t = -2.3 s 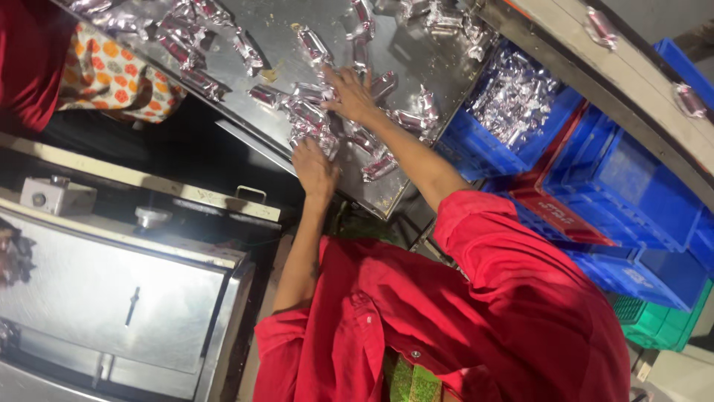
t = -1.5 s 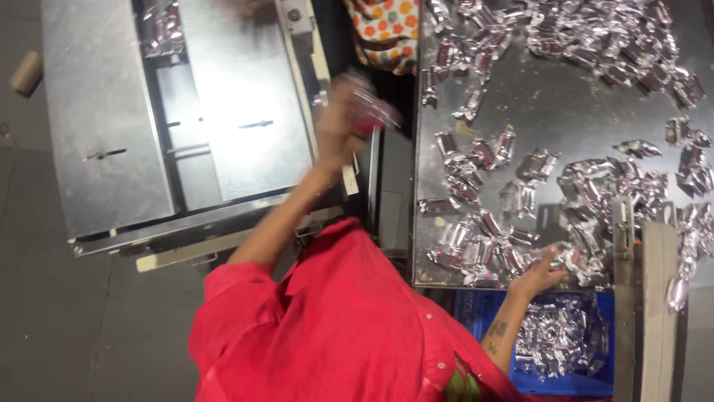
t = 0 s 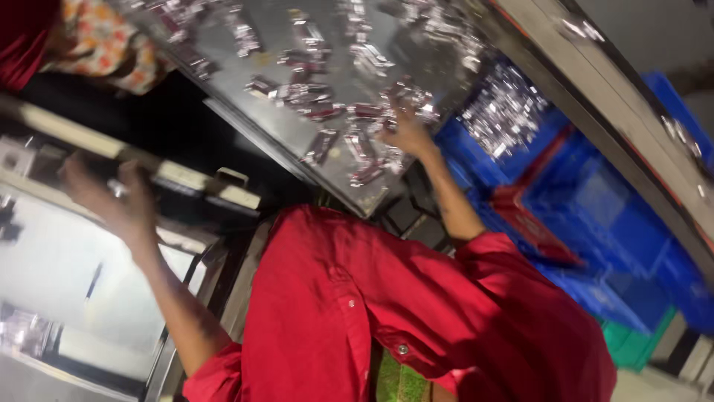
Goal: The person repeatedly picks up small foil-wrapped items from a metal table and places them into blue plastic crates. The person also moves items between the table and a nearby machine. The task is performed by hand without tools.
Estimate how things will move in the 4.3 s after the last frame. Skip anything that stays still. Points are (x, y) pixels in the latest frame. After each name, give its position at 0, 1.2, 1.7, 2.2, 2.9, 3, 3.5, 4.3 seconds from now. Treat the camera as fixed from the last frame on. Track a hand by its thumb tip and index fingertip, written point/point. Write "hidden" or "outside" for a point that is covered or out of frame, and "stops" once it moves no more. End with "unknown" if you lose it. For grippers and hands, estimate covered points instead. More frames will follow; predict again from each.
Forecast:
large bunch of silver-pink foil packets: (406, 105) (205, 119) (445, 9) outside outside outside outside hidden
bunch of silver-pink foil packets: hidden hidden hidden (413, 121) (196, 146) (124, 201) (13, 377) (59, 330)
left hand: (142, 170)/(101, 180) (139, 122)/(150, 94) outside (8, 153)/outside (90, 232)/(35, 260) (125, 208)/(63, 220) (65, 302)/outside (137, 153)/(90, 146)
right hand: (373, 136)/(387, 96) (365, 73)/(380, 48) (353, 96)/outside (420, 108)/(408, 95) (203, 119)/(182, 101) (128, 155)/(117, 159) (155, 141)/(137, 152) (431, 104)/(432, 91)

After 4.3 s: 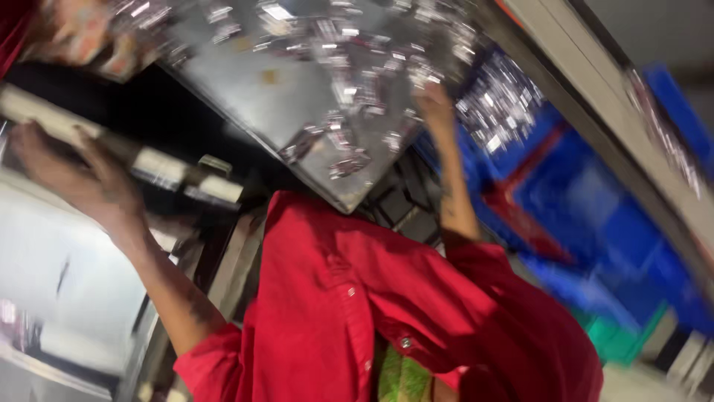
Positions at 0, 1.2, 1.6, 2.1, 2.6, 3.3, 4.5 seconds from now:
silver foil packet: (426, 78) (501, 147) hidden hidden hidden hidden hidden
small bunch of silver-pink foil packets: (324, 134) (304, 138) (309, 121) (217, 136) outside outside hidden
small bunch of silver-pink foil packets: hidden hidden hidden (396, 133) (360, 111) (351, 105) (19, 332)
left hand: (97, 143)/(46, 134) (302, 160)/(274, 126) (319, 125)/(303, 107) (236, 146)/(204, 117) (18, 292)/outside (336, 118)/(310, 95) (36, 299)/outside
right hand: (419, 95)/(421, 81) (494, 133)/(506, 128) (366, 107)/(387, 77) (396, 134)/(392, 117) (355, 127)/(347, 97) (342, 99)/(354, 73) (355, 63)/(371, 50)

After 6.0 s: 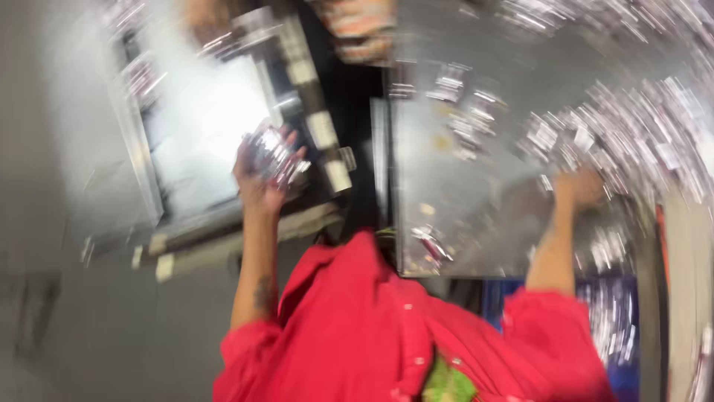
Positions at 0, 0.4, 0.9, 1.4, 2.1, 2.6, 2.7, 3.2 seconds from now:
bunch of silver-pink foil packets: (273, 156) (134, 256) (131, 276) (157, 131) (145, 90) hidden hidden hidden
small bunch of silver-pink foil packets: hidden hidden hidden (522, 223) (427, 132) (135, 176) (173, 165) (162, 171)
left hand: (242, 140)/(265, 126) (108, 257)/(118, 231) (121, 271)/(118, 266) (179, 133)/(127, 119) (245, 144)/(203, 130) (155, 169)/(131, 165) (198, 170)/(156, 161) (220, 142)/(177, 127)
right hand: (574, 171)/(601, 159) (314, 75)/(314, 45) (273, 78)/(274, 50) (512, 213)/(543, 208) (419, 141)/(439, 115) (193, 160)/(182, 138) (237, 142)/(229, 123) (469, 243)/(495, 231)

